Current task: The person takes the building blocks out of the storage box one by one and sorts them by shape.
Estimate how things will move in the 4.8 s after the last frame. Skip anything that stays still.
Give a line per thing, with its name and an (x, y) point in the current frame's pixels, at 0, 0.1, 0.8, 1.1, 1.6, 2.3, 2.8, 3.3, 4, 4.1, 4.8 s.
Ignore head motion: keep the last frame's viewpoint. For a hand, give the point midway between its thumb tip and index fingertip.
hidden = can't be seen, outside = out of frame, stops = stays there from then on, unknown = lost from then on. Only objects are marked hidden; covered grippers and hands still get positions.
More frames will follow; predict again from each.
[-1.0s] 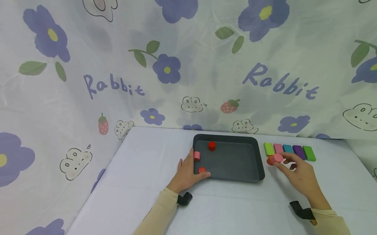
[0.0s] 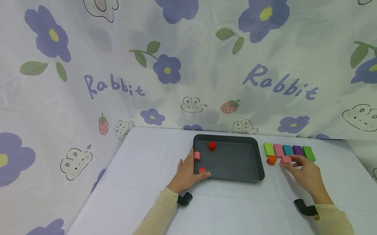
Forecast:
right hand: (282, 161) (281, 162) (280, 164) (280, 165) (283, 161) (262, 158) (243, 160) (224, 162) (204, 166) (202, 167) (197, 169)

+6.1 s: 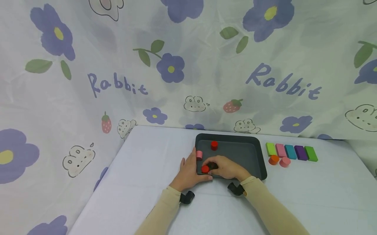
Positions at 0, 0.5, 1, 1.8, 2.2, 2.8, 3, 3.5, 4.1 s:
red cylinder block: (205, 169) (210, 165) (220, 161) (240, 158) (250, 157) (264, 154) (270, 154) (283, 156) (292, 159)
right hand: (200, 171) (204, 167) (214, 164) (235, 161) (246, 159) (260, 156) (265, 156) (278, 158) (289, 161)

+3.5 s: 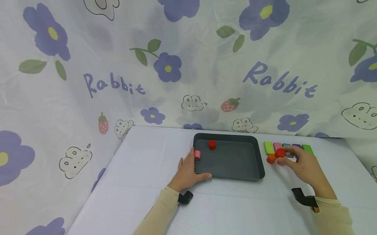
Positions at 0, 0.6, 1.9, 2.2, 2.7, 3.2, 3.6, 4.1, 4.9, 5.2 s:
red cylinder block: (280, 153) (290, 157) (294, 155) (293, 156) stops
right hand: (275, 156) (286, 158) (291, 158) (291, 159) (290, 161) (291, 160) (286, 156) (272, 155) (245, 152) (234, 152)

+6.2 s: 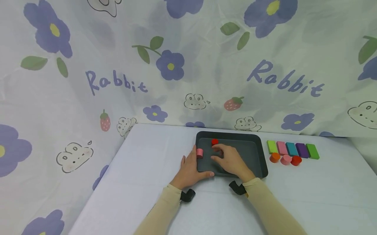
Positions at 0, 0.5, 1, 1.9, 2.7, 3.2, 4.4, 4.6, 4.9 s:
pink cylinder block: (200, 153) (200, 153) (200, 153) (199, 156) (208, 154) (217, 154) (246, 156) (251, 156) (258, 157)
right hand: (206, 153) (198, 153) (194, 153) (191, 157) (200, 157) (209, 157) (239, 158) (244, 159) (251, 160)

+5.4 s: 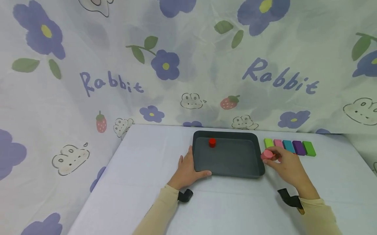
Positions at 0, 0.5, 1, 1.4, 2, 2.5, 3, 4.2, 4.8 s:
pink cylinder block: (267, 155) (283, 153) (293, 153) (299, 153) (304, 154) (304, 157) stops
right hand: (261, 157) (276, 155) (288, 154) (294, 154) (301, 155) (301, 158) (301, 160) (293, 153) (276, 152)

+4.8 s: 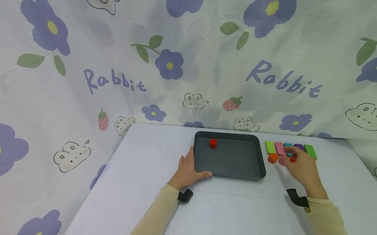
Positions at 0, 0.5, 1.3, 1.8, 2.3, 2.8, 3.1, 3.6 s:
right hand: (278, 154) (264, 155) (245, 142) (234, 136) (222, 135) (213, 139) (209, 140) (206, 144)

